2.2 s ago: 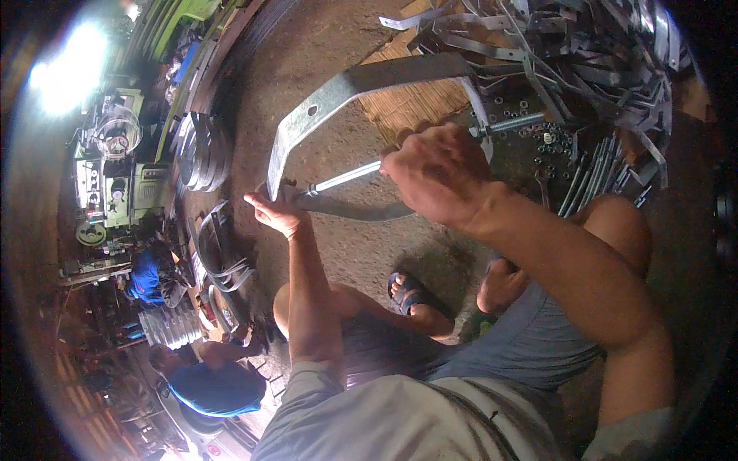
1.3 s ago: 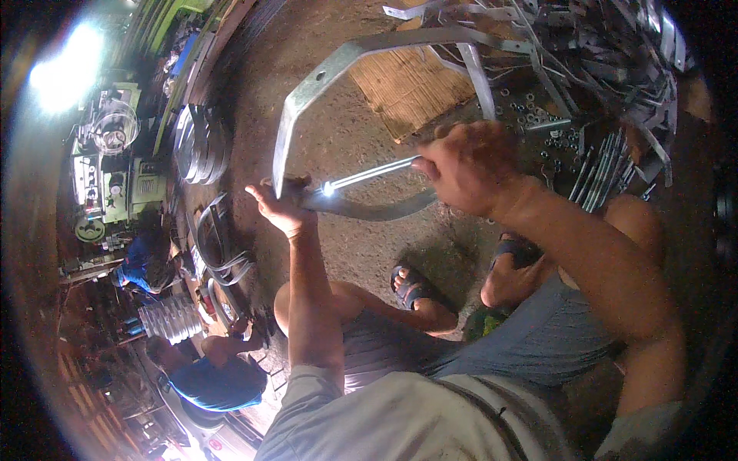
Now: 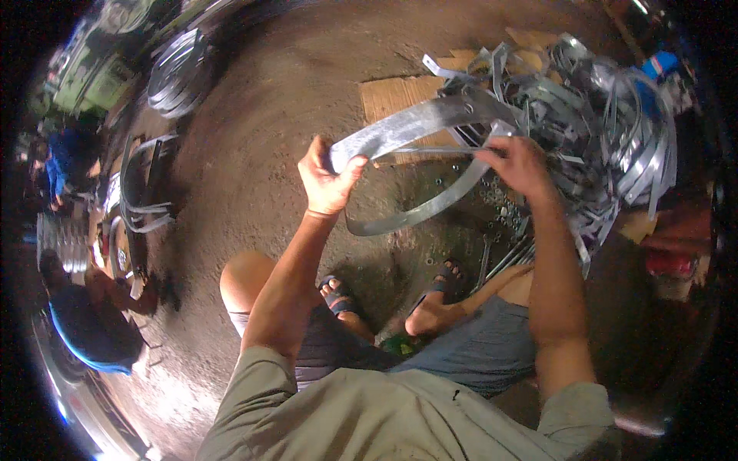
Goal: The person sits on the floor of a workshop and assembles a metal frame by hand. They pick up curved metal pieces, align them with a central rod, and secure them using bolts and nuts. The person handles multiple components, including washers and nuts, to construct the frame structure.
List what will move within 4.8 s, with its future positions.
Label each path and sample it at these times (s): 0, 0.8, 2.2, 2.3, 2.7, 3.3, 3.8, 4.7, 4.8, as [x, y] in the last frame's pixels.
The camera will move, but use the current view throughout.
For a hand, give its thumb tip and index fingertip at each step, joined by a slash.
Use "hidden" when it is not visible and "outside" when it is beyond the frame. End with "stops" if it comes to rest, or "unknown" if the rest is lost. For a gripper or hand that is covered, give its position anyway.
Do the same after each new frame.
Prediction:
angular bent metal strap with holes: [438, 113] [415, 108] [456, 100] [457, 101] [471, 109] [472, 129] [467, 143] [469, 121] [470, 117]
curved U-shaped metal strap: [386, 225] [376, 231] [412, 224] [411, 225] [404, 225] [406, 221] [413, 215] [391, 228] [395, 229]
threaded steel rod with nuts: [427, 150] [417, 245] [428, 242] stops
left hand: [366, 158]/[337, 156] [368, 154]/[336, 157] [408, 172]/[380, 157] [405, 172]/[382, 156] [408, 181]/[390, 152] [421, 193]/[397, 155] [423, 198]/[405, 164] [383, 181]/[363, 152] [385, 184]/[365, 151]
right hand: [478, 157]/[488, 152] [431, 225]/[432, 211] [501, 98]/[489, 82] [502, 99]/[491, 83] [517, 108]/[505, 90] [513, 115]/[501, 101] [510, 127]/[493, 112] [502, 114]/[487, 98] [497, 110]/[484, 97]

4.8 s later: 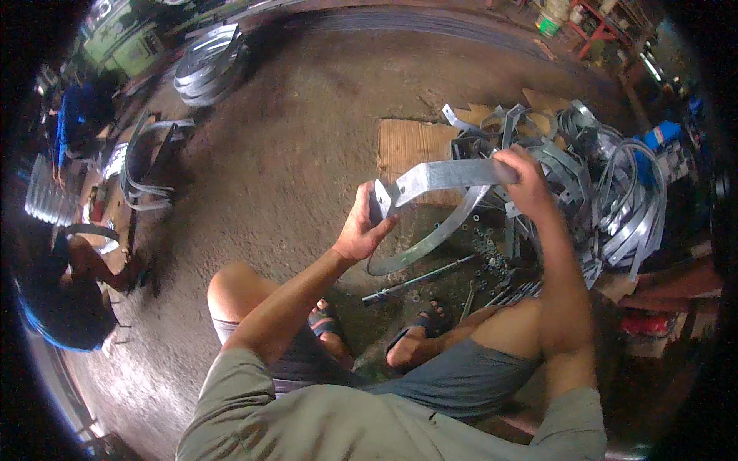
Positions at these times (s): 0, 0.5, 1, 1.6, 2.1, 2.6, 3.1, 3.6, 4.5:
angular bent metal strap with holes: [482, 172] [474, 162] [491, 155] [484, 184] [481, 190] [485, 190] [492, 177] [497, 181] [490, 172]
curved U-shaped metal strap: [398, 262] [395, 258] [414, 259] [413, 260] [409, 258] [406, 256] [413, 253] [417, 252] [424, 261]
left hand: [396, 219]/[383, 186] [375, 211]/[375, 175] [405, 221]/[407, 190] [426, 224]/[423, 201] [429, 232]/[426, 190] [432, 229]/[425, 187] [437, 218]/[432, 179] [438, 220]/[434, 182] [431, 211]/[423, 178]
right hand: [507, 169]/[498, 156] [494, 163]/[484, 148] [522, 160]/[516, 146] [520, 184]/[513, 168] [518, 189]/[509, 171] [525, 184]/[518, 168] [536, 179]/[520, 156] [537, 181]/[521, 157] [528, 186]/[536, 176]

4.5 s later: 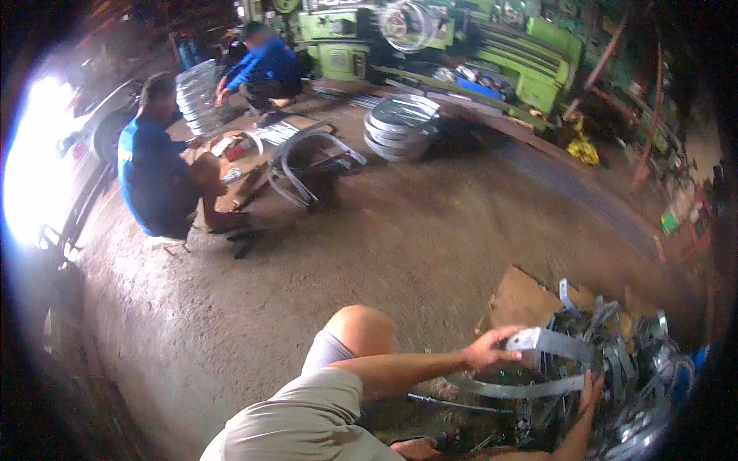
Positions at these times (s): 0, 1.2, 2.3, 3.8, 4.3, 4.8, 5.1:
angular bent metal strap with holes: [570, 347] [571, 342] [561, 331] [563, 318] [564, 313] [560, 310] [554, 311]
left hand: [520, 357]/[527, 330] [507, 347]/[507, 334] [500, 338]/[501, 324] [498, 333]/[499, 319] [498, 330]/[499, 316] [497, 326]/[498, 314] [490, 322]/[492, 312]
right hand: [589, 370]/[599, 364] [604, 364]/[610, 354] [595, 360]/[592, 361] [594, 364]/[596, 361] [600, 358]/[602, 357] [599, 355]/[597, 356] [587, 364]/[586, 360]

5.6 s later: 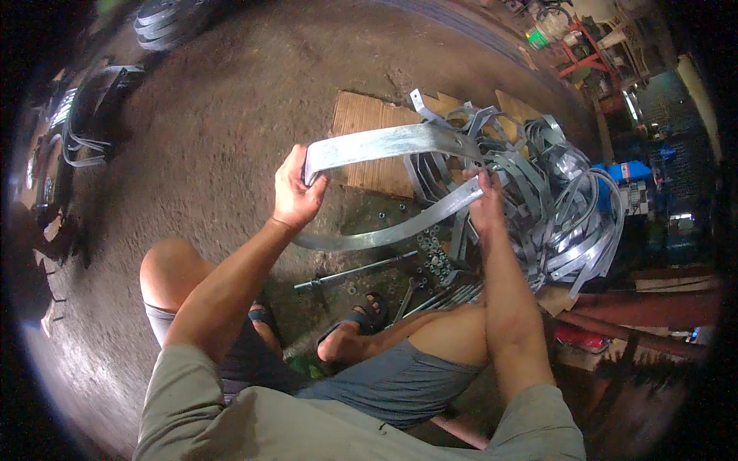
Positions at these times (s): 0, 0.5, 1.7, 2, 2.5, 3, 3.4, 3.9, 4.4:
angular bent metal strap with holes: [413, 138] [421, 140] [472, 192] [469, 189] [471, 188] [468, 191] [461, 185] [438, 155] [438, 157]
curved U-shaped metal strap: [357, 241] [351, 243] [331, 234] [326, 233] [328, 235] [329, 233] [327, 235] [389, 223] [315, 232]
left hand: [323, 175]/[317, 158] [336, 194]/[333, 156] [411, 237]/[413, 186] [410, 232]/[409, 180] [411, 226]/[407, 182] [411, 225]/[404, 182] [408, 219]/[396, 180] [388, 195]/[369, 160] [400, 198]/[380, 162]
right hand: [484, 173]/[481, 170] [483, 181]/[481, 175] [513, 194]/[518, 174] [511, 195]/[513, 173] [513, 197]/[519, 172] [508, 197]/[513, 172] [506, 192]/[512, 168] [413, 230]/[411, 230] [353, 256]/[354, 265]

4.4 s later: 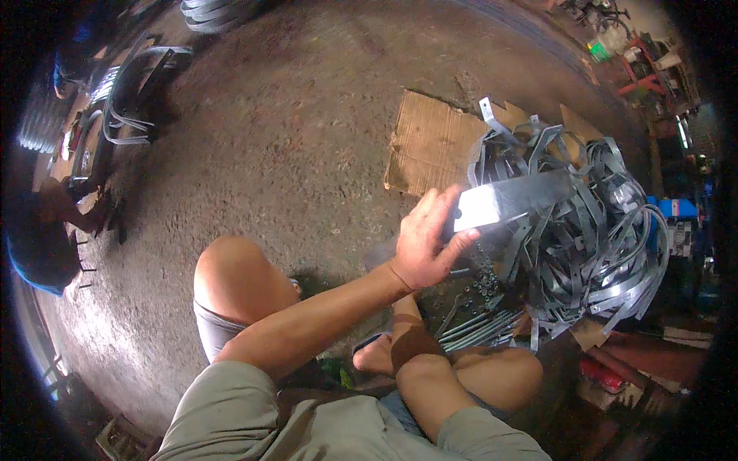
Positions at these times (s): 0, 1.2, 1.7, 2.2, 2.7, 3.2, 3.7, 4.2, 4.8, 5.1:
angular bent metal strap with holes: [521, 195] [544, 223] [540, 218] [530, 207] [528, 204] [515, 179] [477, 162] [473, 156] [458, 164] [453, 157]
curved U-shaped metal strap: [381, 256] [378, 253] [373, 248] [423, 275] [434, 272] [414, 288] [377, 289] [369, 288] [363, 277] [358, 272]
threaded steel rod with nuts: hidden [505, 273] [502, 257] [481, 248] [490, 242] [498, 237] [457, 231] [458, 222] [437, 214] [437, 209]
left hand: [475, 233]/[460, 189] [490, 247]/[485, 193] [482, 242]/[480, 194] [471, 236]/[465, 192] [461, 230]/[457, 188] [384, 202]/[385, 149] [336, 183]/[349, 154] [373, 207]/[358, 176] [361, 202]/[349, 178] [348, 184]/[339, 172]
right hand: [404, 265]/[403, 273] [552, 254]/[544, 244] [537, 240]/[521, 232] [504, 227]/[492, 220] [528, 223]/[512, 213] [474, 214]/[458, 205] [433, 207]/[424, 202] [428, 203]/[418, 203] [401, 200]/[394, 198] [391, 199]/[381, 196]

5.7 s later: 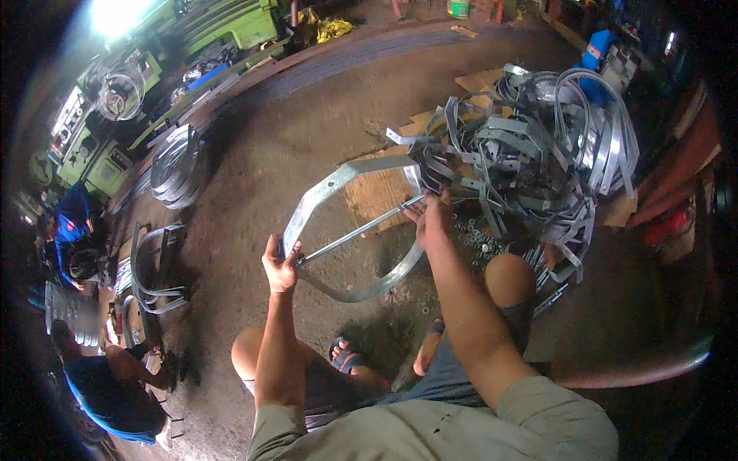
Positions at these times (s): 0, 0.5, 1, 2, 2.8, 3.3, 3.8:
angular bent metal strap with holes: [337, 180] [342, 184] [354, 185] [355, 182] [348, 184] [359, 180] [370, 177]
curved U-shaped metal strap: [363, 294] [368, 290] [376, 283] [381, 280] [379, 279] [385, 279] [400, 272]
threaded steel rod with nuts: [363, 228] [358, 222] [365, 223] [369, 227] [361, 242] [368, 240] [354, 246]
left hand: [299, 240]/[292, 239] [307, 242]/[297, 237] [311, 241]/[303, 237] [317, 236]/[306, 230] [308, 235]/[300, 230] [322, 240]/[304, 229] [388, 242]/[390, 231]
right hand: [429, 189]/[434, 183] [413, 180]/[412, 171] [422, 181]/[424, 171] [434, 190]/[432, 178] [421, 194]/[423, 175] [431, 183]/[433, 171] [445, 184]/[448, 176]

